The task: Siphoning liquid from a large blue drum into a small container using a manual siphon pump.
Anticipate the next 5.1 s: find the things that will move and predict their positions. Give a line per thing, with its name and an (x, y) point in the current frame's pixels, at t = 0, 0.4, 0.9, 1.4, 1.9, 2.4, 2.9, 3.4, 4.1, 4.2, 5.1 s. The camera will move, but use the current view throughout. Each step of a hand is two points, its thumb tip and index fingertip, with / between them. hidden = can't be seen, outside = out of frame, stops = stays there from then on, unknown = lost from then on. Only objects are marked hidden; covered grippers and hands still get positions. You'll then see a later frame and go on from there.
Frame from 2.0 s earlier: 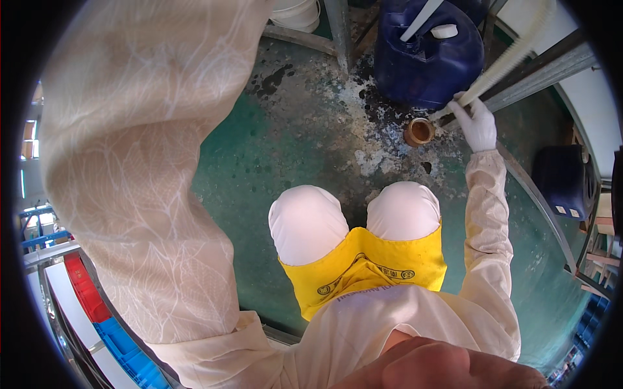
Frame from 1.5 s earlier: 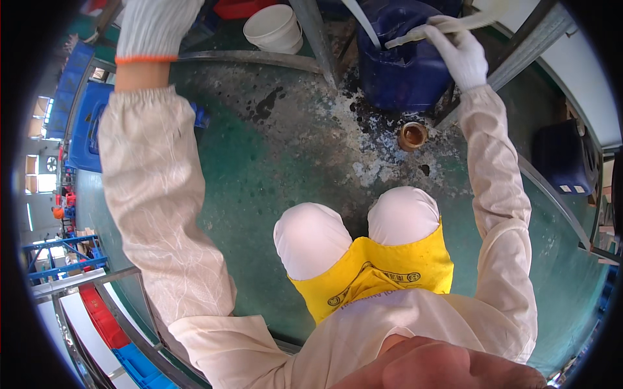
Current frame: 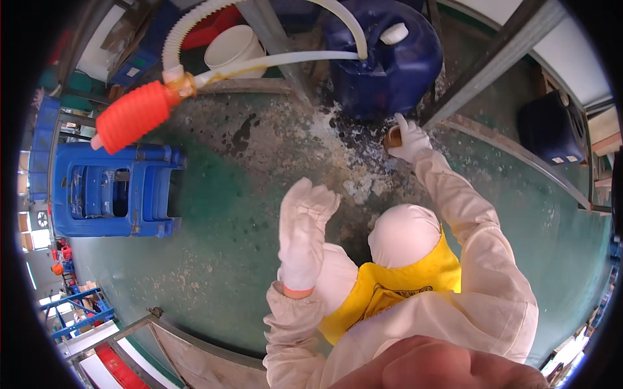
left hand: (287, 215)/(297, 181) (308, 208)/(303, 199) (251, 336)/(256, 332) outside (371, 383)/(361, 370) (371, 340)/(363, 331) (407, 281)/(369, 270) (368, 322)/(343, 313) (371, 314)/(348, 305) (374, 317)/(347, 305) unknown
right hand: (392, 150)/(399, 112) (402, 166)/(396, 95) unknown

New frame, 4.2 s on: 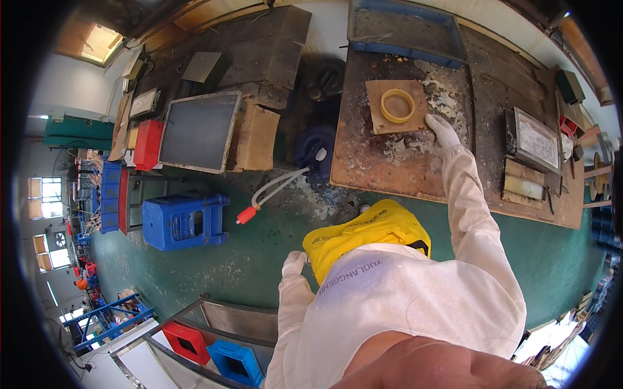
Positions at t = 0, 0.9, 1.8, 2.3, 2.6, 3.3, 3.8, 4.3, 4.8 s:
siphon pump with red bulb and white hoses: (267, 193) (267, 193) (267, 193) (267, 193) (267, 193) (267, 193) (270, 197) (271, 195) (277, 179)
shallow dirty blue tray: (406, 31) (406, 31) (409, 24) (412, 36) (415, 45) stops
left hand: (303, 253)/(300, 253) (332, 86)/(334, 89) (338, 50)/(339, 52) (330, 58)/(332, 61) (312, 118)/(317, 117) (259, 224)/(249, 234) (258, 225)/(240, 210) (257, 218)/(248, 204) (264, 196)/(257, 179)
right hand: (428, 116)/(426, 117) (443, 61)/(438, 72) (450, 49)/(445, 53) (456, 69)/(450, 81) (496, 105)/(486, 106) (410, 178)/(399, 179) (357, 232)/(356, 230) (353, 270)/(353, 266) (384, 295)/(386, 296)

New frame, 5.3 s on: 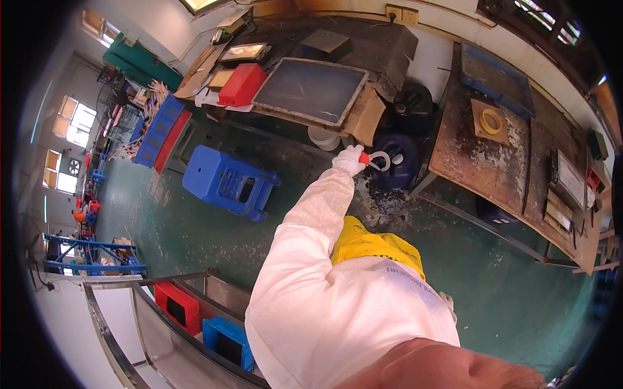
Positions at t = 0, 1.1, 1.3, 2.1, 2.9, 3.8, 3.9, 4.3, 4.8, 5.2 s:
siphon pump with red bulb and white hoses: (372, 159) (374, 159) (374, 159) (369, 159) (369, 145) (429, 83) (433, 84) (444, 94) stops
right hand: (441, 292)/(440, 295) (433, 293)/(433, 297) (433, 294)/(432, 298) (434, 294)/(434, 298) (437, 289)/(436, 292) (429, 297)/(426, 302) (421, 299)/(418, 304) (402, 287)/(399, 294) (418, 237)/(422, 241) (401, 187)/(403, 185)

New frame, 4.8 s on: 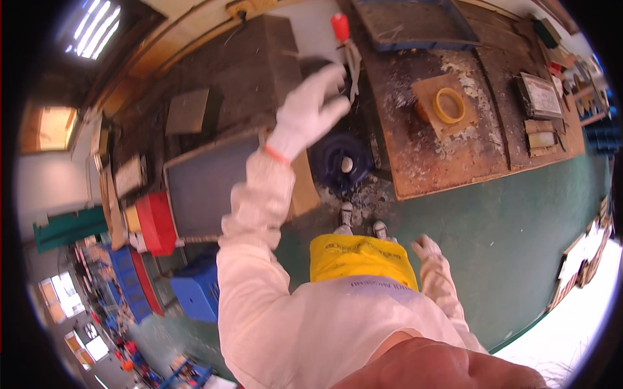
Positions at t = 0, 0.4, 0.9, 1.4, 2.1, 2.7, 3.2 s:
white drum cap: (347, 164) (347, 164) (350, 158) (354, 152) (343, 175) stops
left hand: (346, 107)/(342, 74) (331, 294)/(325, 291) (383, 329)/(381, 329) (376, 323)/(376, 321) (375, 318)/(375, 316) stops
right hand: (413, 245)/(418, 243) (368, 200)/(369, 195) (362, 163)/(352, 150) (361, 158)/(354, 147) (347, 171)/(341, 160) (336, 176)/(341, 160) (341, 176)/(343, 161)

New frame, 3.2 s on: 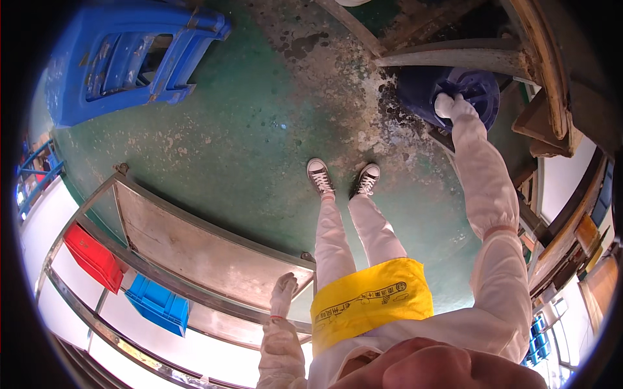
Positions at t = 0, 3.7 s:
left hand: (293, 281)/(292, 276) outside/(281, 380)
right hand: (438, 102)/(452, 96) (96, 320)/(97, 296)

